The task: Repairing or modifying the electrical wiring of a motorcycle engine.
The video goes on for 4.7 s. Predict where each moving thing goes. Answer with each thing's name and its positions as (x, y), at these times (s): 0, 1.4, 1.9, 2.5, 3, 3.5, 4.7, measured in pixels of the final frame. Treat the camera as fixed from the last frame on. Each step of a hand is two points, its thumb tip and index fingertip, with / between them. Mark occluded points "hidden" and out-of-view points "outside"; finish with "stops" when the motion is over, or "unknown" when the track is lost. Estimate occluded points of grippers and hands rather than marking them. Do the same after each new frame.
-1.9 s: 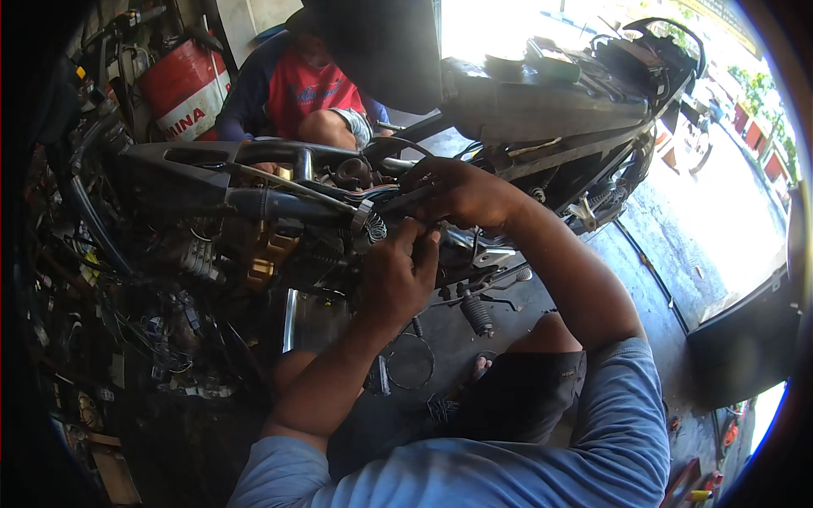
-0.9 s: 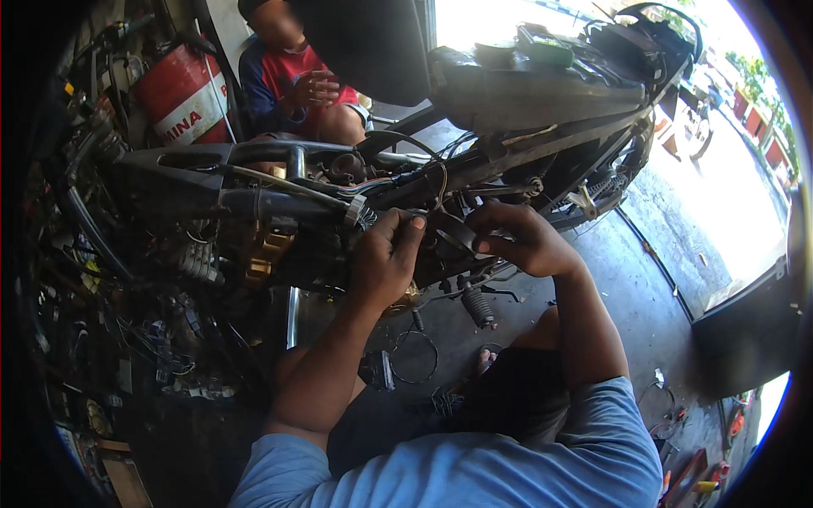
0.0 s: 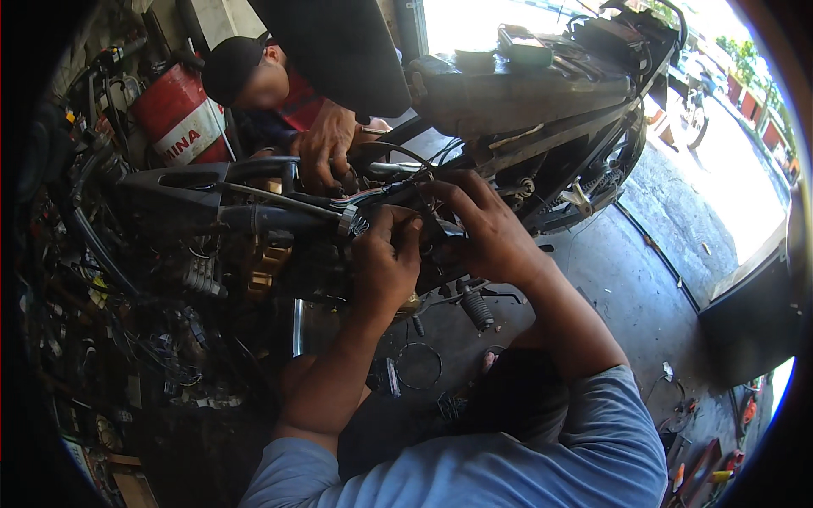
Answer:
roll of black electrical tape: (438, 226) (416, 175) (431, 232) (411, 226) (406, 158) (383, 167) (421, 216)
long thin twisted wire: (423, 210) (406, 211) (416, 202) (409, 200) (406, 200) (400, 198) (410, 192)
left hand: (416, 221)/(413, 224) (405, 218)/(400, 212) (396, 213)/(395, 210) (395, 203)/(387, 206) (400, 202)/(400, 205) (397, 200)/(391, 203) (406, 196)/(397, 208)
right hand: (451, 237)/(433, 186) (448, 184)/(428, 137) (452, 260)/(434, 221) (419, 249)/(425, 205) (429, 227)/(417, 165) (390, 189)/(379, 162) (431, 232)/(422, 185)

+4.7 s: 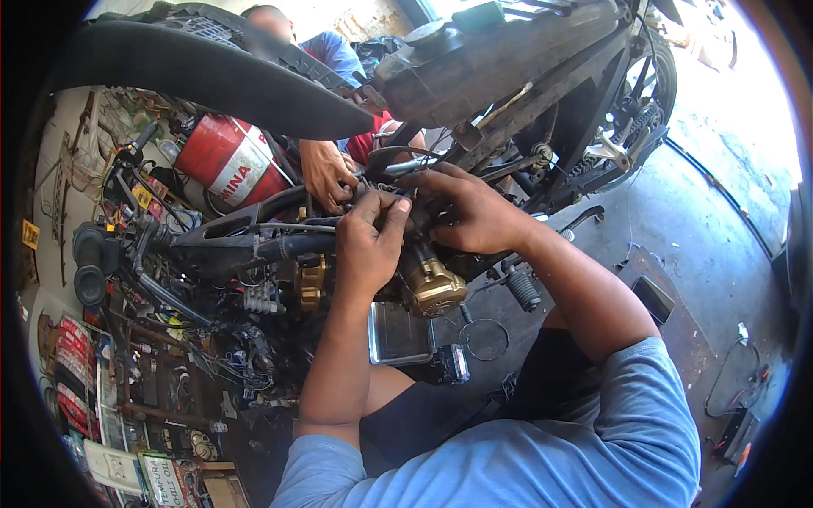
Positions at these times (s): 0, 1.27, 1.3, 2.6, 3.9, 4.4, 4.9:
roll of black electrical tape: (422, 216) (381, 196) (382, 196) (418, 230) (372, 195) (406, 237) (406, 210)
left hand: (404, 200)/(402, 211) (386, 201)/(368, 198) (385, 203)/(364, 199) (435, 251)/(399, 210) (385, 210)/(355, 214) (395, 251)/(370, 231) (428, 235)/(388, 187)
right hand: (435, 228)/(417, 185) (422, 202)/(419, 189) (422, 203)/(419, 190) (433, 207)/(421, 200) (418, 207)/(418, 199) stops

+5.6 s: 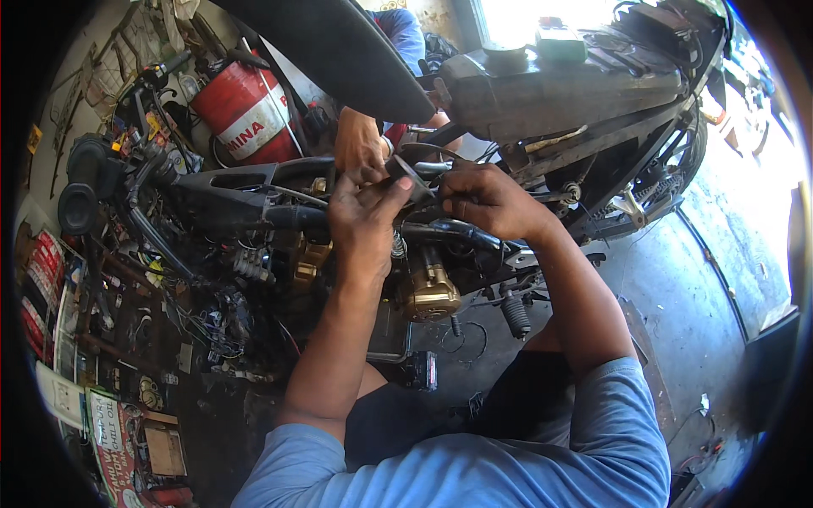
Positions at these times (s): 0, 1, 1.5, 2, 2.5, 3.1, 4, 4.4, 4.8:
roll of black electrical tape: (409, 178) (426, 219) (430, 205) (403, 178) (434, 203) (465, 229) (463, 228) (467, 221) (464, 217)
long thin twisted wire: (436, 197) (432, 191) (443, 185) (440, 192) (458, 199) (454, 185) (457, 187) (460, 180) (456, 173)
left hand: (407, 181)/(381, 171) (439, 244)/(406, 204) (451, 234)/(434, 171) (431, 191)/(409, 156) (459, 249)/(445, 225) (457, 205)/(441, 198) (449, 182)/(442, 179) (456, 180)/(439, 177) (453, 172)/(437, 173)
right hand: (449, 208)/(451, 203) (441, 205)/(441, 201) (449, 204)/(446, 208) (447, 209)/(446, 208) (455, 203)/(459, 204) (467, 201)/(466, 201) (443, 226)/(452, 225) (447, 219)/(453, 218) (453, 207)/(458, 207)

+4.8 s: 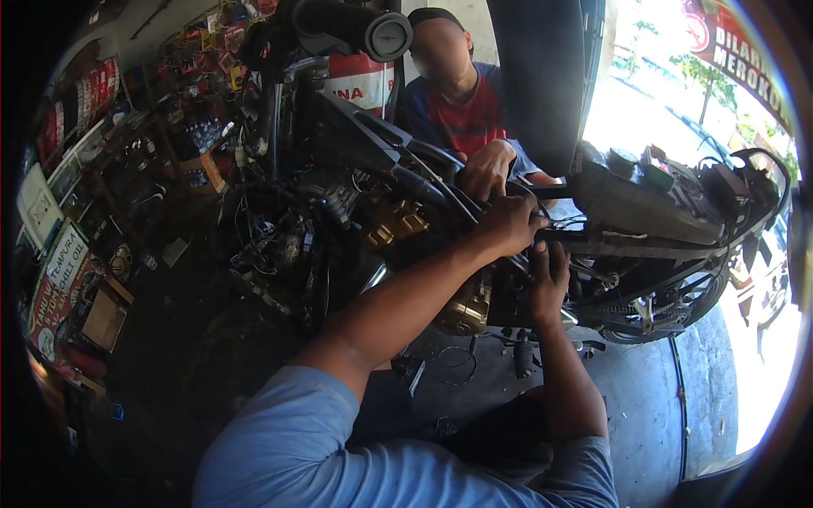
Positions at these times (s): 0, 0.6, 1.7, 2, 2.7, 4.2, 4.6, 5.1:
roll of black electrical tape: (539, 257) (600, 264) (602, 253) (570, 241) (552, 239) stops
long thin twisted wire: (546, 222) (565, 225) (547, 234) (534, 226) (537, 229) stops
left hand: (546, 220)/(531, 215) (562, 231)/(562, 211) (538, 240)/(529, 226) (532, 221)/(519, 236) (518, 242)/(523, 235) (531, 247)/(538, 239) (535, 243)/(536, 232) (542, 242)/(534, 232)
right hand: (537, 245)/(535, 247) (599, 282)/(591, 274) (610, 263)/(600, 265) (558, 247)/(584, 232) (545, 247)/(560, 239) stops

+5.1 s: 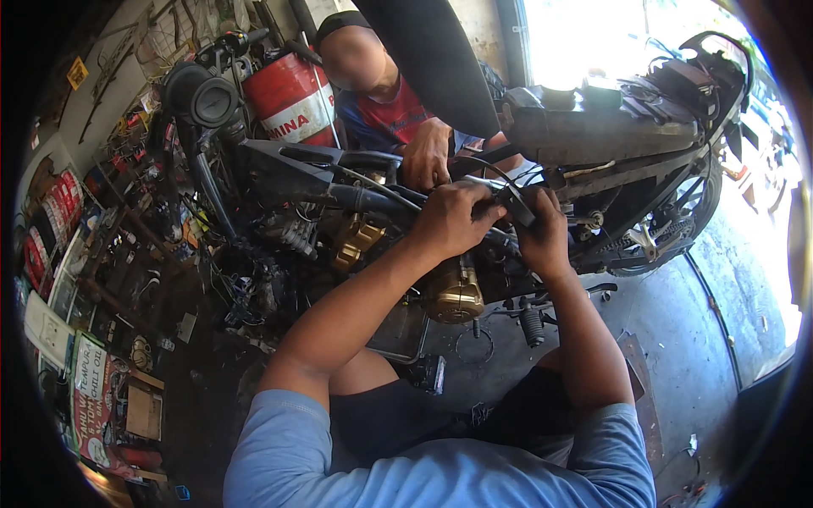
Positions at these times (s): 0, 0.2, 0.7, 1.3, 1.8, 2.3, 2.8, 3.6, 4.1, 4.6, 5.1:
roll of black electrical tape: (517, 206) (517, 205) (513, 206) (515, 213) (596, 181) hidden hidden hidden hidden hidden hidden
long thin twisted wire: (497, 198) (497, 198) (493, 195) (506, 195) (463, 216) (414, 293) (371, 286) (331, 321) (293, 321) (255, 258) (282, 264)
left hand: (500, 209)/(489, 202) (500, 212)/(489, 208) (504, 212)/(496, 184) (506, 197)/(504, 196) (451, 223)/(453, 206) (390, 321)/(399, 321) (329, 308)/(342, 305) (284, 343)/(301, 329) (185, 369)/(187, 356) (73, 340)/(71, 335) (82, 337)/(85, 338)
right hand: (509, 216)/(523, 203) (509, 218)/(523, 205) (515, 217)/(520, 203) (520, 226)/(518, 206) (583, 182)/(600, 177) (642, 428)/(652, 436) (638, 427)/(655, 434) (433, 316)/(407, 268) (505, 224)/(494, 208) (493, 194)/(484, 181) (482, 199)/(477, 193)

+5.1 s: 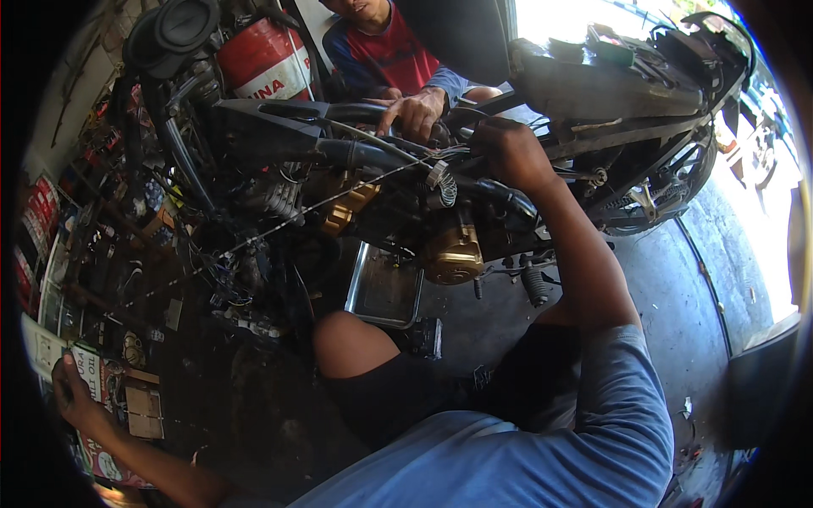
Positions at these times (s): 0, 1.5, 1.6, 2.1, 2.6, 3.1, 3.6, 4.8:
long thin twisted wire: (269, 232) (233, 238) (224, 277) (379, 294) (452, 305) (461, 296) (468, 154) hidden
left hand: (65, 354)/(69, 354) (62, 311)/(66, 303) (51, 333)/(56, 316) (380, 319)/(369, 300) (412, 316)/(407, 303) (385, 263)/(389, 267) (418, 187)/(425, 177) (451, 182)/(453, 183)
right hand: (483, 152)/(478, 145) (486, 149)/(477, 139) (487, 132)/(478, 122) (400, 369)/(354, 289) (523, 281)/(517, 223) (502, 192)/(494, 185) (507, 118)/(504, 110) (474, 146)/(471, 139)

